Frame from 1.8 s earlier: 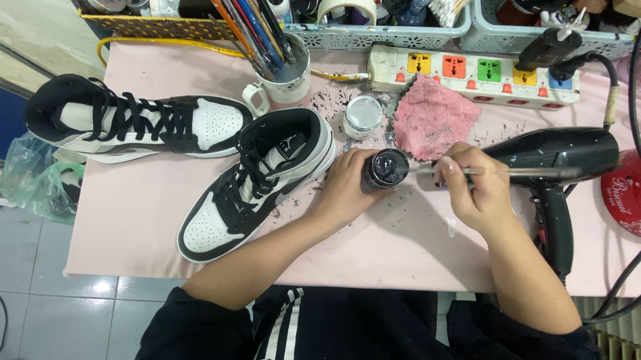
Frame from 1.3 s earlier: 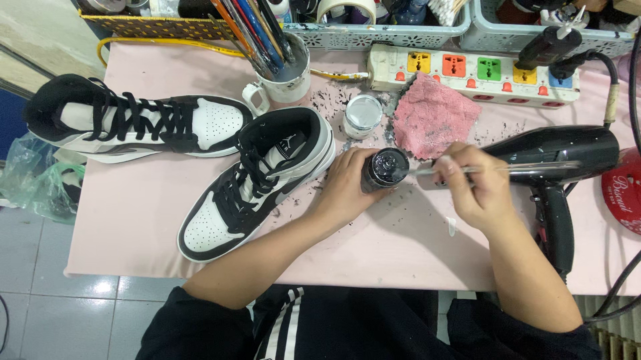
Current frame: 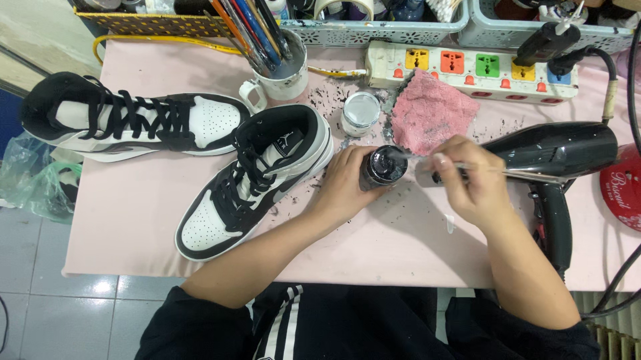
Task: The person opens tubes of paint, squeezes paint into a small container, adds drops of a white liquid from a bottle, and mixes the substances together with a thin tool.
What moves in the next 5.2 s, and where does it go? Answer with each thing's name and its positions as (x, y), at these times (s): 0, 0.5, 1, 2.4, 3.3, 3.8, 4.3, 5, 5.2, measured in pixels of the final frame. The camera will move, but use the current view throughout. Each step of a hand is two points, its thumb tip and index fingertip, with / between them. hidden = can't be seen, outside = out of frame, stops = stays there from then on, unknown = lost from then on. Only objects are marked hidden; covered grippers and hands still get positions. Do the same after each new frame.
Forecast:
long thin silver paintbrush: (481, 167) (488, 166) (491, 162) (481, 168) (522, 172) (482, 187) (472, 180) (507, 139) (500, 139)
right hand: (441, 158)/(443, 166) (445, 153)/(450, 163) (449, 152)/(450, 162) (442, 157)/(446, 164) (520, 154)/(515, 164) (435, 164)/(448, 174) (439, 164)/(447, 170) (465, 130)/(466, 149) (458, 133)/(458, 150)

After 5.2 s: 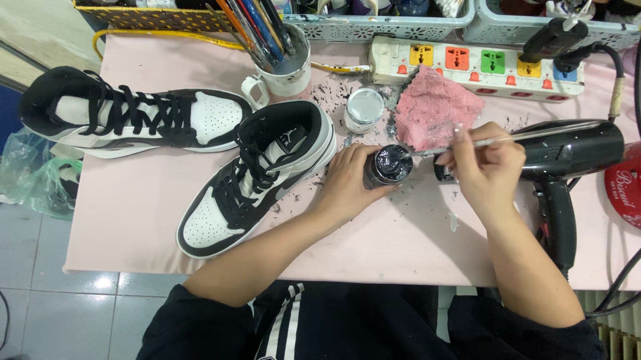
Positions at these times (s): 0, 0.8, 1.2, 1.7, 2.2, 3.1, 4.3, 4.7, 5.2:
long thin silver paintbrush: (503, 139) (503, 160) (469, 196) (487, 183) (486, 180) (514, 166) (508, 132) (506, 127) (508, 122)
right hand: (460, 132)/(460, 149) (456, 144)/(460, 156) (433, 176)/(448, 179) (452, 165)/(461, 170) (451, 164)/(462, 173) (479, 146)/(485, 152) (480, 133)/(487, 129) (481, 129)/(492, 128) (486, 123)/(497, 124)

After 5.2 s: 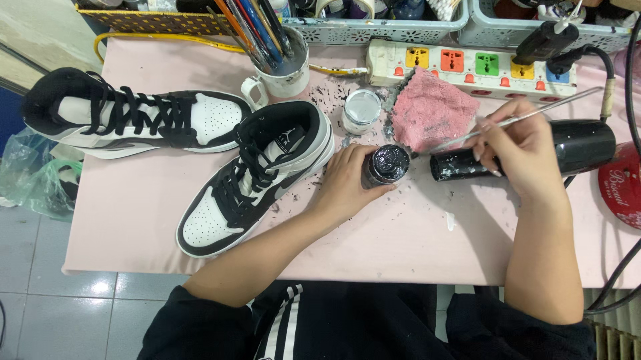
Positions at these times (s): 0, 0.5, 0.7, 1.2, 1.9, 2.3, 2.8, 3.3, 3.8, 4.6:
long thin silver paintbrush: (504, 122) (493, 123) (499, 124) (492, 124) (492, 133) (501, 134) (509, 129) (499, 122) (506, 158) (529, 144)
left hand: (392, 191)/(375, 148) (392, 190)/(375, 148) (392, 190)/(375, 148) (393, 189)/(374, 148) (390, 190)/(375, 148) (391, 189)/(375, 148) (391, 189)/(375, 148) (393, 191)/(376, 148) (391, 189)/(375, 147) (388, 190)/(372, 132)
right hand: (482, 123)/(493, 124) (474, 117)/(488, 124) (481, 114)/(494, 124) (473, 120)/(488, 127) (466, 126)/(480, 137) (477, 123)/(492, 134) (486, 117)/(499, 125) (492, 107)/(500, 118) (466, 149)/(479, 153) (522, 121)/(520, 144)

